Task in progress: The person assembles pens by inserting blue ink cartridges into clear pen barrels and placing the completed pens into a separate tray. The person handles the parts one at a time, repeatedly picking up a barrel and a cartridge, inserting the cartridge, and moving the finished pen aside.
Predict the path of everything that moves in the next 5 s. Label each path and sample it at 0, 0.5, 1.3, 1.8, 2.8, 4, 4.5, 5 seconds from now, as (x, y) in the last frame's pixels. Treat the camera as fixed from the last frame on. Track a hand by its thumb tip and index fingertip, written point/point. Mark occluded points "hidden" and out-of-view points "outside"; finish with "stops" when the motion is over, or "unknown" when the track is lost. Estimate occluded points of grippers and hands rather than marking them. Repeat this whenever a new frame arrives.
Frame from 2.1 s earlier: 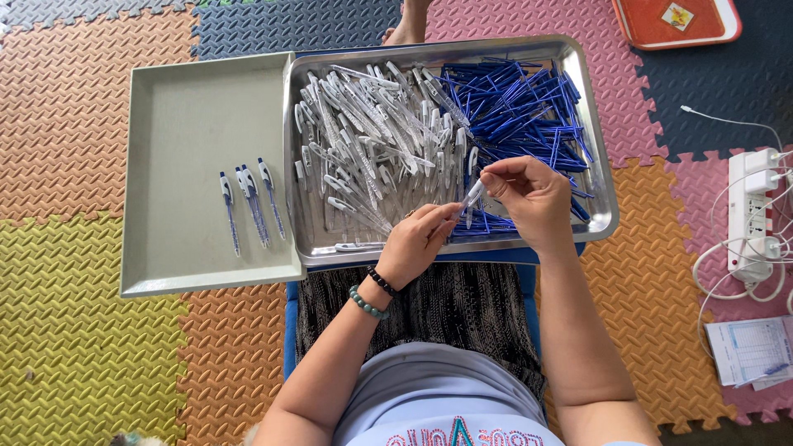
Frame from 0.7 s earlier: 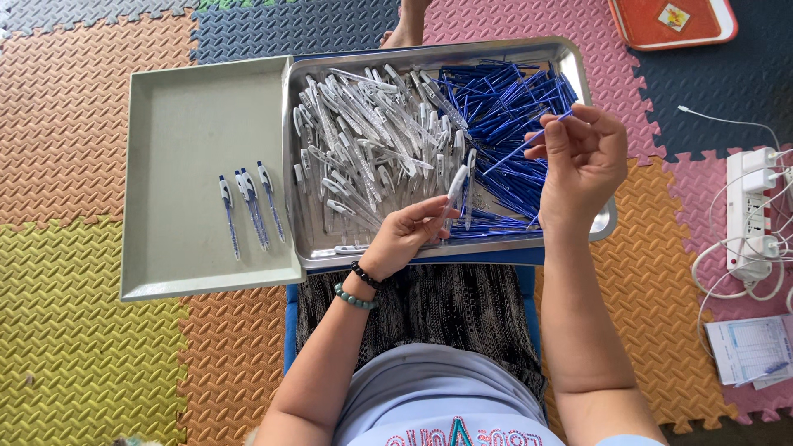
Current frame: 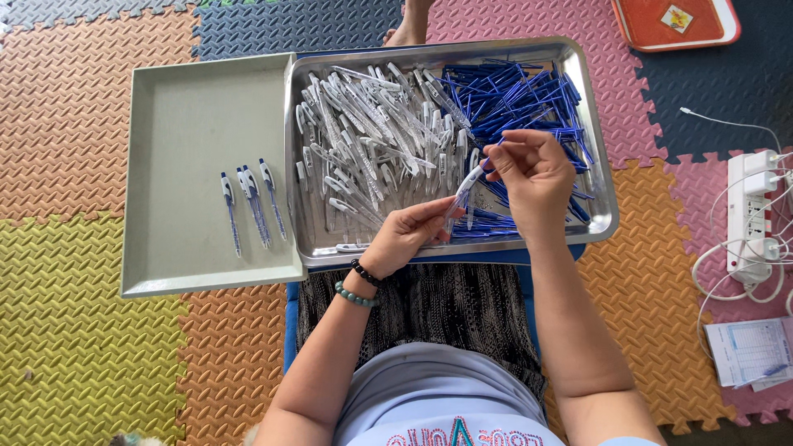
clear pen barrel with white clip: (461, 195) (456, 192) (437, 190) (441, 190) (449, 199) stops
blue ink cartridge: (480, 171) (455, 196) (437, 197) (440, 197) (447, 205) stops
blue pen push button: hidden hidden hidden hidden (494, 161) (484, 165) (474, 160) (467, 160)
left hand: (445, 219)/(455, 196) (442, 219)/(451, 196) (436, 218)/(437, 183) (436, 221)/(439, 186) (443, 226)/(448, 194) stops
right hand: (492, 147)/(504, 138) (476, 162)/(476, 161) (495, 182)/(494, 178) (493, 175)/(486, 175) (498, 165)/(492, 145) (488, 158)/(485, 142) (472, 160)/(474, 140) (464, 160)/(465, 139)

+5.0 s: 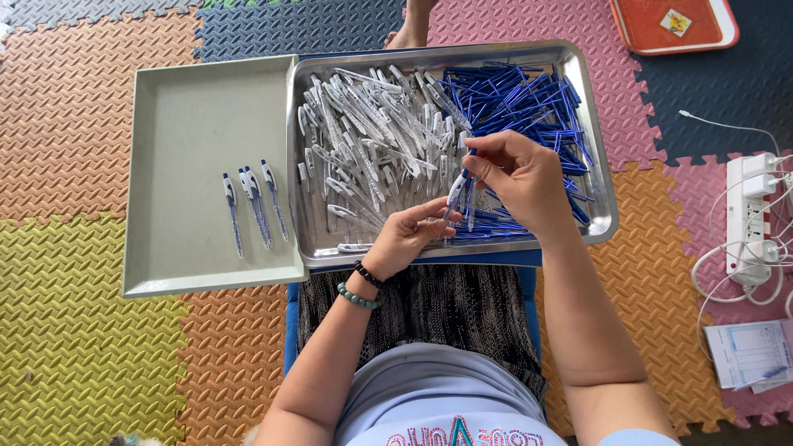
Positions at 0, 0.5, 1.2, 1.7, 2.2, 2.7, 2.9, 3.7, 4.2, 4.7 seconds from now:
clear pen barrel with white clip: (452, 202) (451, 201) (453, 196) (454, 195) (444, 188) (398, 178) (280, 163) (241, 203) stops
blue pen push button: (468, 161) (469, 161) (470, 168) (472, 163) (449, 148) (326, 132) (278, 125) (234, 167) stops
left hand: (446, 225)/(452, 196) (446, 225)/(452, 196) (443, 218)/(450, 196) (444, 220)/(450, 196) (442, 217)/(436, 177) (400, 205)/(393, 175) (289, 188)/(271, 166) (473, 214)/(471, 205) (464, 218)/(458, 206) (457, 215)/(455, 209)
right hand: (466, 161)/(467, 141) (462, 165)/(469, 145) (475, 161)/(472, 160) (476, 158)/(473, 157) (493, 188)/(493, 188) (483, 197)/(482, 193) (484, 196)/(486, 190) (491, 196)/(491, 193) (494, 204)/(499, 203) (510, 193)/(502, 183)

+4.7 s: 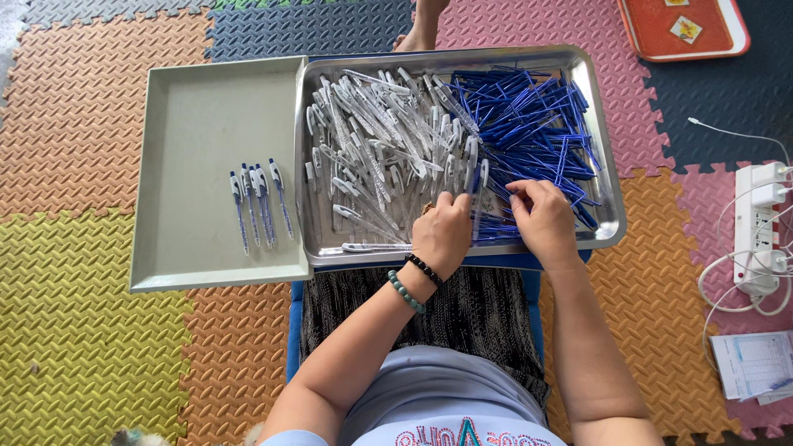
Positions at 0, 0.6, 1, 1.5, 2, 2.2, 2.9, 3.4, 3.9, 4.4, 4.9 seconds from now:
clear pen barrel with white clip: (481, 191) (497, 193) (477, 201) (480, 203) (463, 192) (434, 178) (440, 182) (447, 183) (448, 183) (451, 186) (471, 200)
blue ink cartridge: hidden hidden hidden hidden hidden hidden hidden hidden hidden (492, 190) (539, 138)
left hand: (464, 218)/(462, 212) (488, 223)/(477, 221) (461, 224)/(464, 216) (463, 225)/(466, 217) (455, 217)/(458, 208) (440, 206)/(441, 191) (445, 209)/(444, 193) (446, 210)/(444, 195) (447, 211)/(446, 195) (447, 213)/(448, 198) (458, 224)/(462, 211)
right hand: (517, 197)/(510, 187) (518, 194)/(515, 183) (528, 163)/(535, 160) (505, 175)/(511, 170) (501, 177)/(502, 175) (476, 199)/(477, 196) (469, 196)/(465, 200) (464, 197)/(460, 198) (462, 198)/(460, 201) (487, 183)/(485, 177) (532, 138)/(550, 110)

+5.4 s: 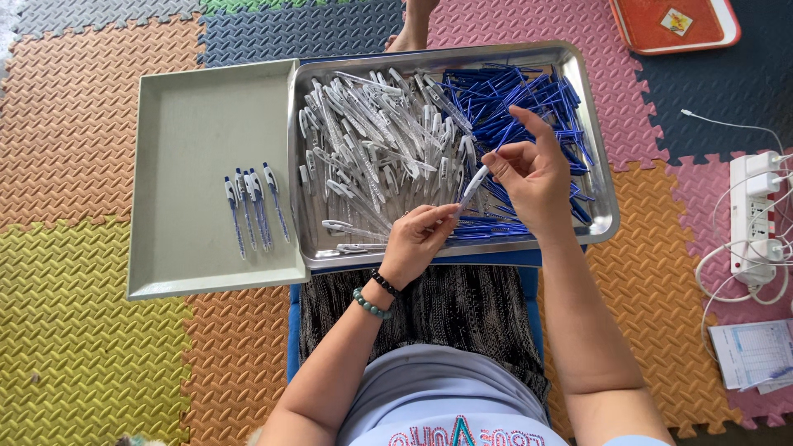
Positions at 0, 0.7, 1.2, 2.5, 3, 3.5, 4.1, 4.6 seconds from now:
clear pen barrel with white clip: (466, 197) (464, 193) (444, 184) (467, 196) stops
blue ink cartridge: (493, 156) (462, 196) (444, 192) (463, 200) stops
blue pen push button: hidden hidden hidden (514, 172) (512, 168) (509, 161) (485, 161) (484, 161)
left hand: (454, 222)/(459, 207) (453, 220)/(456, 206) (443, 214)/(442, 201) (451, 222)/(457, 207) (444, 218)/(454, 200) (453, 222)/(461, 207) stops
right hand: (490, 156)/(518, 111) (488, 161)/(478, 156) (501, 202)/(499, 202) (511, 164)/(516, 166) (513, 165)/(520, 165) (508, 156)/(506, 142) (486, 157)/(486, 142) (485, 157)/(480, 144)

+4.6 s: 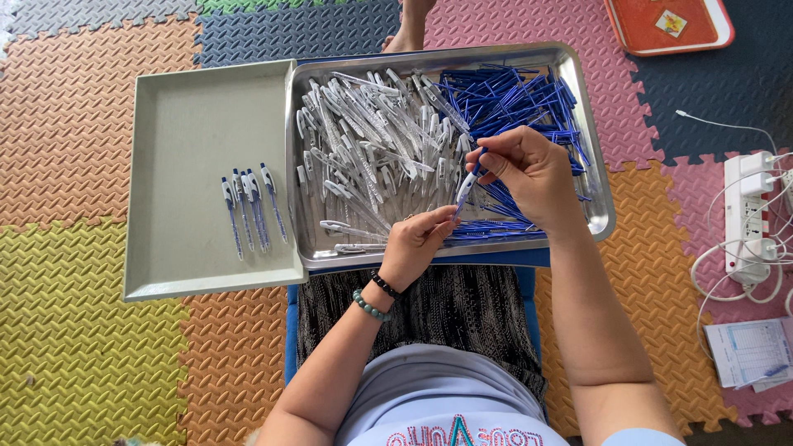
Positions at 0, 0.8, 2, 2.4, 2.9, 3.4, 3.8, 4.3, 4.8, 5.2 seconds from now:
clear pen barrel with white clip: (461, 197) (460, 194) (459, 192) (460, 191) (452, 184) (353, 174) (231, 213) (220, 220) stops
blue ink cartridge: (458, 204) (458, 201) (458, 199) (457, 198) (451, 191) (368, 204) (303, 213) (223, 225) stops
blue pen push button: (480, 161) (476, 160) (476, 162) (476, 161) (466, 148) (312, 167) (222, 178) (209, 186) stops
clear pen barrel with white clip: hidden hidden hidden hidden hidden hidden hidden hidden (450, 191) (462, 206)
left hand: (454, 225)/(456, 207) (450, 222)/(455, 206) (446, 221)/(450, 206) (447, 222)/(453, 208) (445, 217)/(445, 200) (354, 195)/(347, 173) (244, 226)/(234, 213) (422, 217)/(424, 205) (444, 211)/(440, 195) (453, 220)/(455, 205)
right hand: (481, 157)/(476, 144) (484, 151)/(477, 146) (475, 162)/(477, 162) (477, 159)/(477, 160) (490, 166)/(486, 162) (503, 195)/(504, 196) (494, 210)/(495, 210) (497, 206)/(499, 202) (507, 186)/(503, 179) (483, 176)/(491, 167)

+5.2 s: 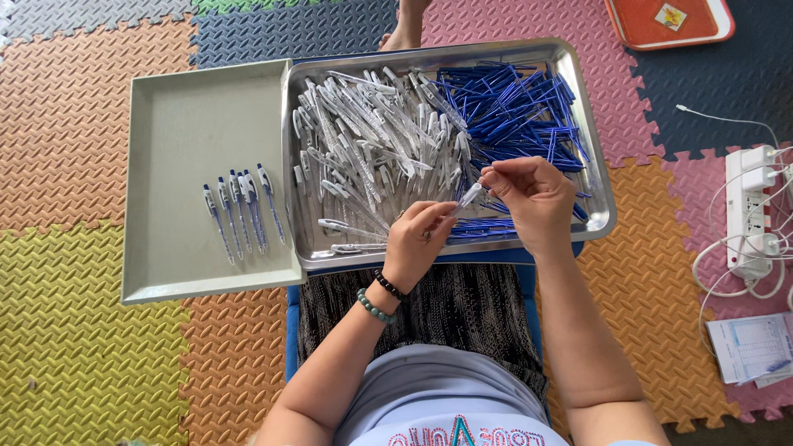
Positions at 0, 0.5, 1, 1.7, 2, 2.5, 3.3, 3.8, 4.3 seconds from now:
clear pen barrel with white clip: (462, 204) (462, 205) (460, 204) (432, 187) (440, 190) (444, 192) (450, 200) (452, 202) (454, 206)
blue ink cartridge: hidden hidden hidden (505, 209) (504, 212) (491, 201) (488, 198) (514, 152) (507, 141)
left hand: (453, 218)/(454, 204) (453, 221)/(455, 206) (452, 221)/(454, 206) (432, 206)/(432, 183) (441, 213)/(435, 184) (444, 216)/(441, 192) (448, 222)/(447, 197) (450, 223)/(449, 199) (452, 226)/(453, 201)
right hand: (482, 174)/(491, 165) (478, 185)/(485, 176) (488, 179)/(491, 176) (511, 212)/(510, 207) (510, 211)/(509, 209) (477, 197)/(477, 195) (477, 205)/(485, 187) (520, 144)/(554, 107) (510, 130)/(541, 104)

